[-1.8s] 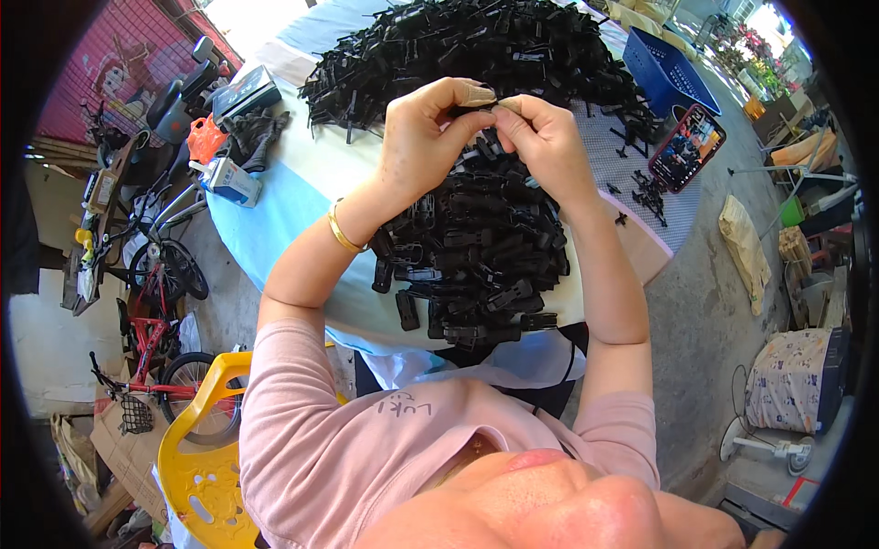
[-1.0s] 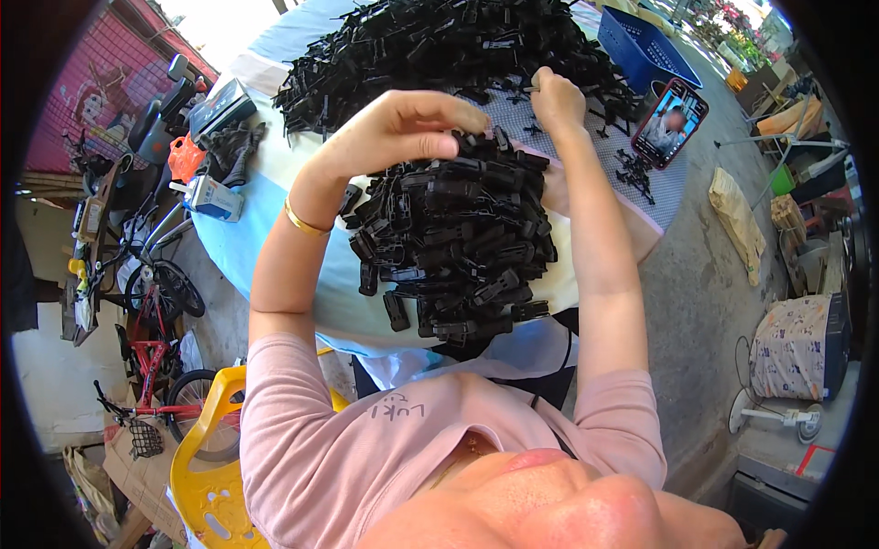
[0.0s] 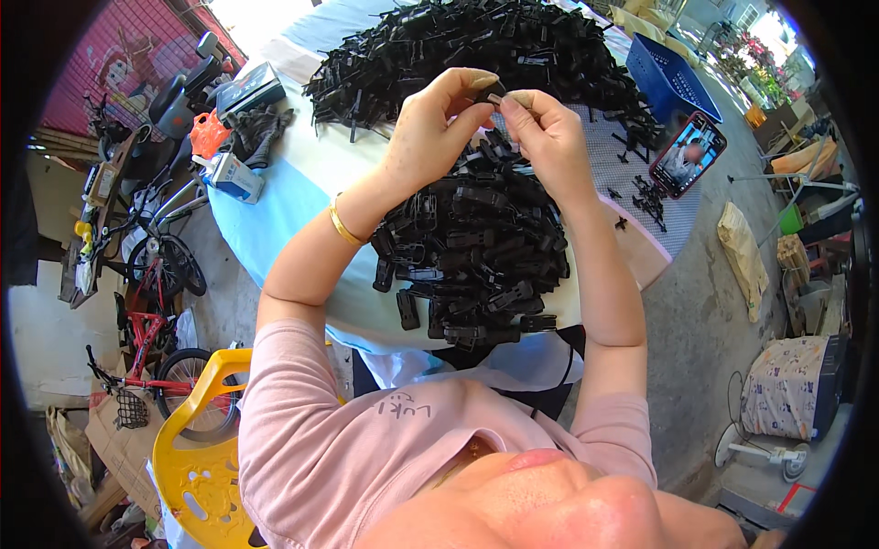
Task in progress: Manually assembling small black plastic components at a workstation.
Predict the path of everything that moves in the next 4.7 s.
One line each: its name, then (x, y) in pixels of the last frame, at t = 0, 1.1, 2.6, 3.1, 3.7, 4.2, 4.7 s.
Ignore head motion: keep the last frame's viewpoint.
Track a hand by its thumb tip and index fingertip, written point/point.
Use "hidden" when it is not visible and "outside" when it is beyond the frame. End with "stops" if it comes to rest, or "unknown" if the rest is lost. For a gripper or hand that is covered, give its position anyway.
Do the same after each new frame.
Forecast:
small silver metal key tool: (497, 100) (530, 103) (515, 98) (498, 111) (513, 112) (497, 110) (492, 113)
small black plastic part: (489, 93) (504, 116) hidden hidden hidden hidden hidden
small black plastic part: hidden hidden hidden (455, 101) (494, 99) (485, 99) (478, 107)
left hand: (488, 110)/(490, 81) (505, 126)/(515, 90) (427, 115)/(444, 104) (456, 93)/(463, 64) (493, 114)/(507, 75) (490, 118)/(495, 85) (490, 120)/(491, 93)
right hand: (507, 101)/(500, 105) (505, 112)/(516, 103) (521, 99)/(522, 93) (489, 122)/(498, 106) (496, 117)/(501, 108) (503, 112)/(493, 111) (498, 114)/(490, 115)

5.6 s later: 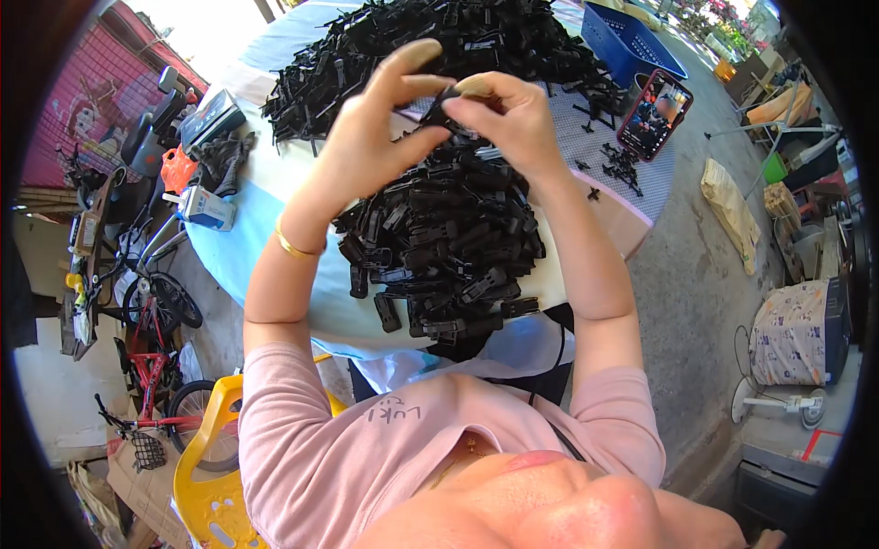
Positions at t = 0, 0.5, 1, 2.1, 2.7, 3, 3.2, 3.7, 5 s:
small silver metal key tool: (470, 95) (467, 106) (442, 98) (462, 81) (470, 82) (458, 90) (438, 101) stops
small black plastic part: (439, 110) (439, 123) (431, 90) hidden hidden hidden hidden hidden hidden
small black plastic part: hidden hidden hidden (376, 132) (441, 102) (431, 105) (430, 90) (422, 108) (427, 99)
left hand: (429, 123)/(426, 45) (428, 114)/(438, 114) (420, 102)/(424, 81) (367, 131)/(387, 119) (411, 91)/(428, 90) (431, 114)/(429, 106) (428, 106)/(424, 91) (430, 113)/(424, 94) (439, 113)/(435, 80)
right hand: (450, 108)/(449, 95) (455, 119)/(444, 94) (453, 99)/(446, 101) (468, 84)/(460, 79) (457, 91)/(452, 80) (450, 97)/(443, 84) (447, 98)/(443, 100) (441, 108)/(436, 112) (448, 101)/(440, 107)

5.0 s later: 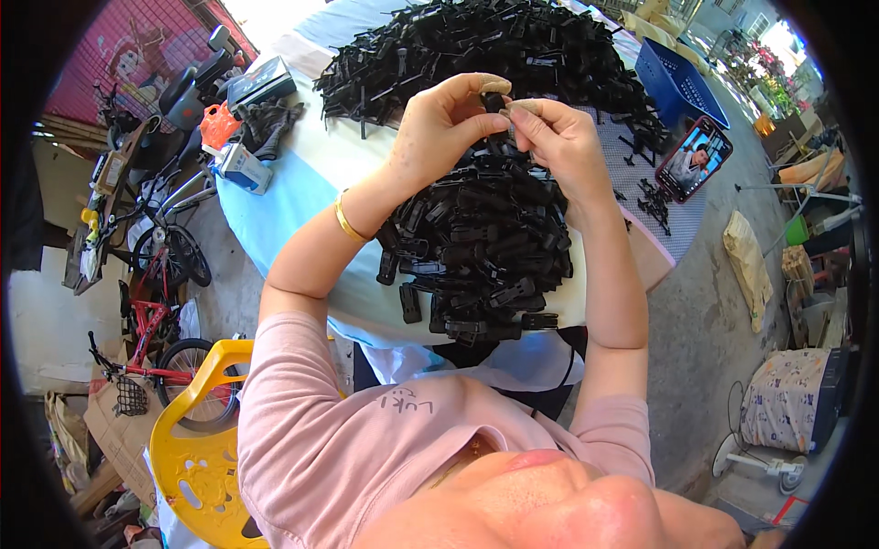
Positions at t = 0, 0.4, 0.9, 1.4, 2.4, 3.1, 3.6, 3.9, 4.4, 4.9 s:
small silver metal key tool: (507, 111) (503, 111) (513, 104) (509, 110) (505, 112) (529, 105) (596, 144) (584, 141) (560, 143) (536, 111)
small black plastic part: hidden hidden hidden (469, 101) (500, 106) (499, 77) (537, 135) (567, 149) (548, 131) hidden
left hand: (503, 120)/(505, 88) (495, 121)/(498, 91) (402, 121)/(424, 115) (467, 91)/(473, 79) (505, 125)/(499, 98) (488, 84)/(489, 74) (516, 114)/(528, 117) (580, 147)/(573, 130) (567, 143)/(558, 120) (500, 131)/(498, 119)
right hand: (513, 110)/(503, 114) (512, 109)/(500, 111) (515, 103)/(510, 105) (495, 120)/(504, 103) (514, 112)/(508, 118) (534, 108)/(521, 110) (588, 155)/(587, 133) (569, 148)/(571, 143) (570, 141)/(553, 147) (526, 111)/(530, 109)

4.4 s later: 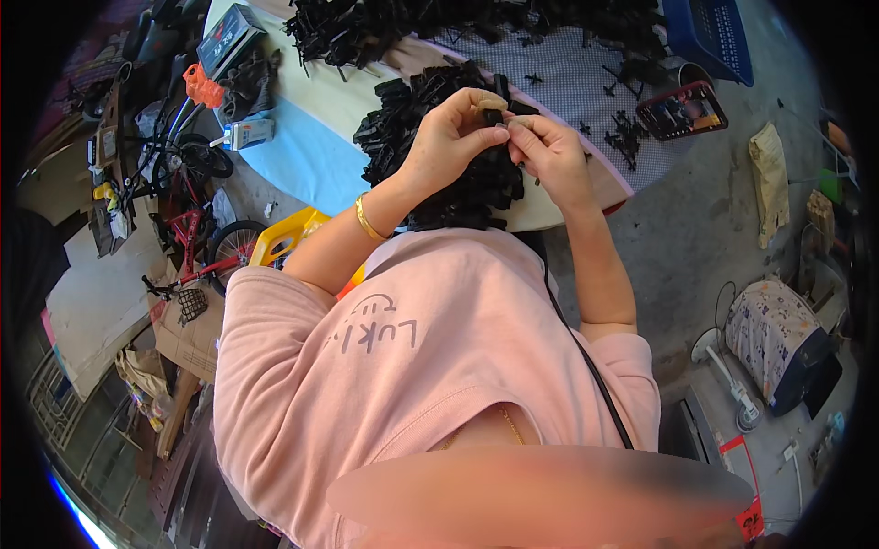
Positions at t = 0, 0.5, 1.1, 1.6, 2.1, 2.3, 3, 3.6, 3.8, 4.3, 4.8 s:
small silver metal key tool: (504, 125) (504, 53) (510, 67) (500, 144) (487, 159) (471, 172) (487, 151) (490, 156) (493, 152) (483, 130) (490, 141)
small black plastic part: hidden hidden (498, 65) (477, 139) (466, 155) (456, 181) (477, 142) (476, 152) (478, 151) (447, 120) (466, 148)
left hand: (505, 134)/(503, 104) (455, 103)/(458, 80) (441, 130)/(445, 95) (447, 136)/(452, 103) (448, 156)/(467, 113) (448, 175)/(489, 155) (490, 161)/(485, 129) (484, 169)/(484, 148) (493, 166)/(490, 146) (451, 118)/(445, 104) (454, 126)/(453, 118)
right hand: (512, 126)/(498, 125) (491, 59)/(499, 47) (501, 76)/(506, 61) (492, 149)/(494, 124) (482, 164)/(479, 141) (480, 182)/(468, 164) (496, 152)/(485, 145) (495, 158)/(486, 158) (501, 158)/(496, 150) (562, 275)/(556, 267) (587, 281)/(588, 278)

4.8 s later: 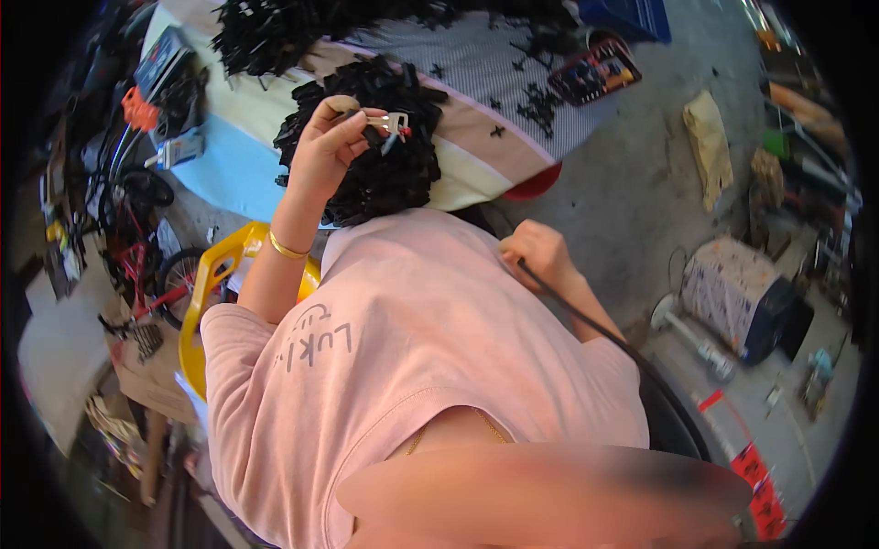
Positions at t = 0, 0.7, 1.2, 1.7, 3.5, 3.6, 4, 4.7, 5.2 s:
small silver metal key tool: (390, 124) (366, 133) (389, 129) (411, 125) (371, 55) (364, 56) (359, 59) (354, 121) (359, 124)
small black plastic part: (368, 133) (346, 142) (328, 110) (358, 127) hidden hidden hidden hidden hidden
small black plastic part: hidden hidden hidden hidden hidden hidden (344, 73) (341, 118) (343, 128)
left hand: (354, 114)/(354, 107) (333, 125)/(332, 106) (311, 106)/(315, 83) (346, 122)/(358, 100) (360, 139)/(350, 112) (365, 141)/(355, 112) (348, 118)/(317, 67) (357, 133)/(345, 103) (361, 135)/(345, 112)
right hand: (510, 249)/(509, 246) (371, 155)/(361, 122) (415, 88)/(406, 83) (396, 141)/(390, 131) (380, 69)/(375, 59) (374, 68)/(369, 57) (345, 82)/(355, 75) (361, 120)/(354, 119) (365, 125)/(356, 129)

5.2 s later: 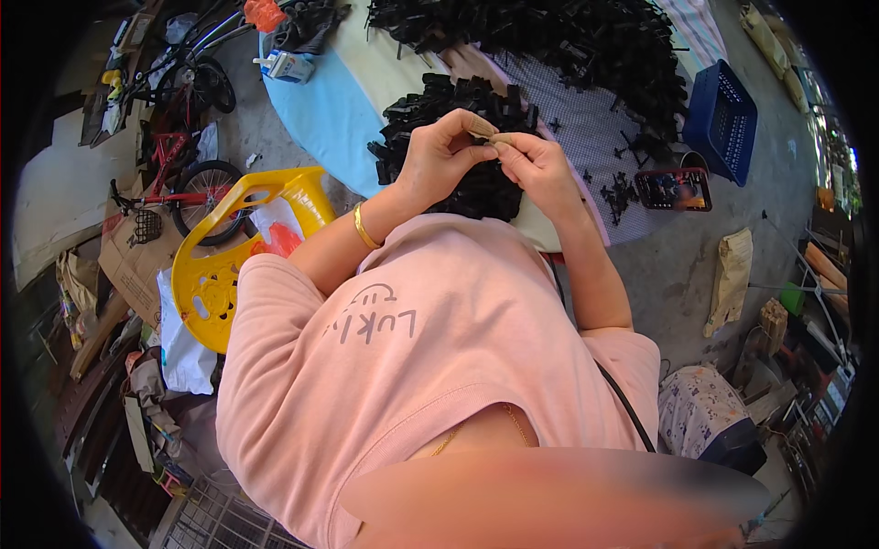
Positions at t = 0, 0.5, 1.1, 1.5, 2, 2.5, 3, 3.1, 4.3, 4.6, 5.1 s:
small silver metal key tool: (493, 143) (549, 153) (520, 150) (515, 152) (597, 136) (622, 121) (556, 122) (533, 123) (529, 138) (541, 141) hidden
small black plastic part: (479, 139) (530, 154) (511, 143) (498, 146) hidden hidden hidden hidden hidden hidden hidden
small black plastic part: hidden hidden hidden hidden hidden hidden (511, 115) (509, 118) (497, 134) (520, 145) (497, 134)
left hand: (493, 153)/(490, 126) (492, 183)/(522, 127) (508, 160)/(501, 145) (507, 160)/(504, 142) (498, 164)/(501, 137) (496, 161)/(499, 143) (513, 136)/(512, 97) (511, 141)/(515, 101) (498, 153)/(494, 107) (488, 169)/(507, 116) (495, 150)/(491, 143)
right hand: (499, 147)/(487, 144) (530, 158)/(531, 144) (531, 153)/(520, 152) (522, 157)/(515, 159) (589, 139)/(602, 129) (621, 125)/(624, 127) (521, 124)/(517, 121) (520, 123)/(517, 121) (505, 145)/(504, 131) (520, 150)/(519, 137) (518, 144)/(511, 133)

